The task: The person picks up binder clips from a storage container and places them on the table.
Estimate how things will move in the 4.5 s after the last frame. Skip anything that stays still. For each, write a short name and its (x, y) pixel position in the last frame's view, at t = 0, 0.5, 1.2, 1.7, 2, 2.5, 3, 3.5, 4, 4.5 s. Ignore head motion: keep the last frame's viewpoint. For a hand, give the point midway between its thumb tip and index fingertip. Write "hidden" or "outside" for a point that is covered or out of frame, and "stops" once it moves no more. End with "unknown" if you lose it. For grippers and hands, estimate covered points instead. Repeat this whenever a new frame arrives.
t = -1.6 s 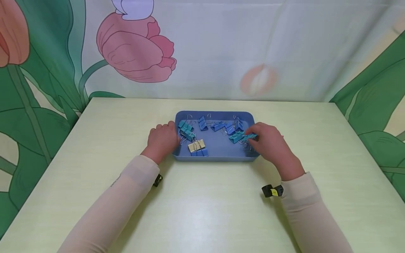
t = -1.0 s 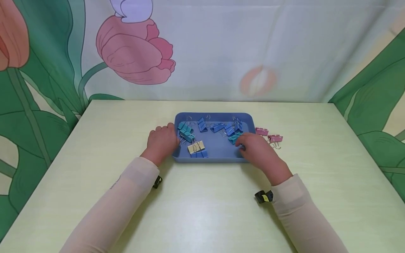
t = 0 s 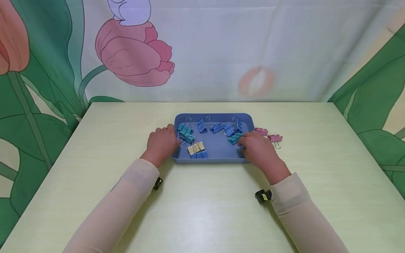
teal binder clip: hidden hidden (241, 144) (253, 132) (266, 128) (281, 125) (287, 130) (285, 134) stops
right hand: (232, 145) (231, 144) (234, 136) (249, 125) (260, 121) (274, 120) (278, 127) (276, 131) stops

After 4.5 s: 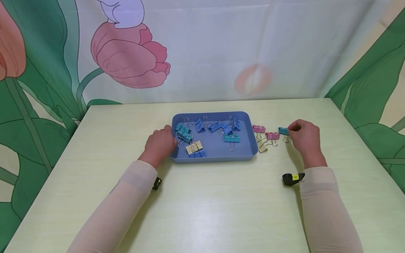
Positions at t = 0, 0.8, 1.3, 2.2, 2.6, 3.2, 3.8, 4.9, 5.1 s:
teal binder clip: (232, 138) (232, 138) (232, 138) (229, 141) (231, 142) (236, 147) (229, 147) (264, 119) (277, 116)
right hand: (275, 129) (254, 123) (234, 128) (223, 139) (226, 139) (228, 139) (221, 145) (260, 121) (270, 119)

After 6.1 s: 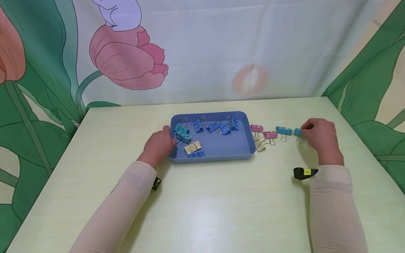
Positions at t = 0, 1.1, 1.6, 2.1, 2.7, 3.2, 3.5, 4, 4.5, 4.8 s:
blue binder clip: (196, 154) (196, 154) (196, 154) (196, 154) (196, 154) (196, 154) (196, 154) (196, 154) (200, 152) (202, 143)
yellow binder clip: (192, 147) (192, 147) (192, 147) (192, 147) (192, 147) (192, 147) (192, 147) (194, 149) (197, 140) (197, 148)
right hand: (287, 130) (282, 124) (253, 120) (230, 122) (209, 130) (191, 140) (186, 143) (189, 145) (196, 141) (201, 133)

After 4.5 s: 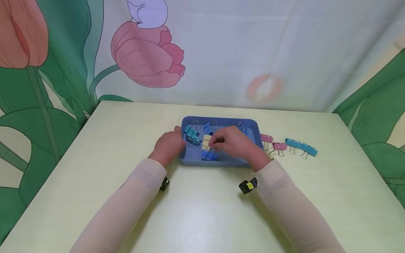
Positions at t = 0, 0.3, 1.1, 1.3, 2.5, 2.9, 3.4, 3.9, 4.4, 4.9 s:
blue binder clip: (209, 155) (213, 146) (248, 140) (258, 142) (276, 166) (273, 167) stops
yellow binder clip: (206, 143) (206, 151) stops
right hand: (206, 144) (213, 136) (248, 134) (257, 135) (269, 153) (267, 154) (267, 154) (269, 148) (259, 141) (240, 139)

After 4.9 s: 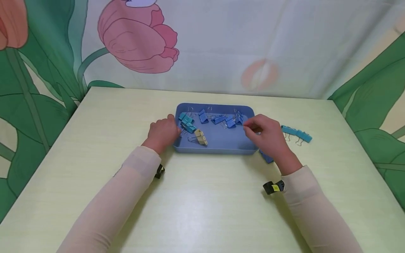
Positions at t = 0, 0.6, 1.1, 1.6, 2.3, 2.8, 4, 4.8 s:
yellow binder clip: (201, 137) (201, 137) (201, 137) (200, 134) (202, 134) (209, 133) (254, 130) (288, 131)
right hand: (235, 127) (214, 130) (201, 131) (193, 132) (192, 135) (197, 134) (239, 130) (267, 130)

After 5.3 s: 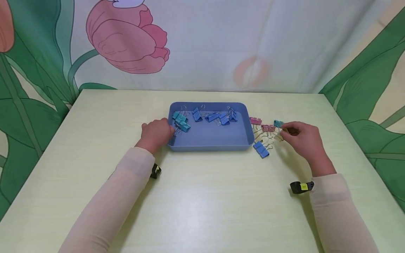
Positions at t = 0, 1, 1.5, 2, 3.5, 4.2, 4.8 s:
yellow binder clip: (289, 131) (286, 138) (285, 138) hidden hidden (279, 141) (279, 141)
right hand: (268, 130) (264, 136) (264, 135) (262, 126) (234, 109) (224, 111) (220, 114)

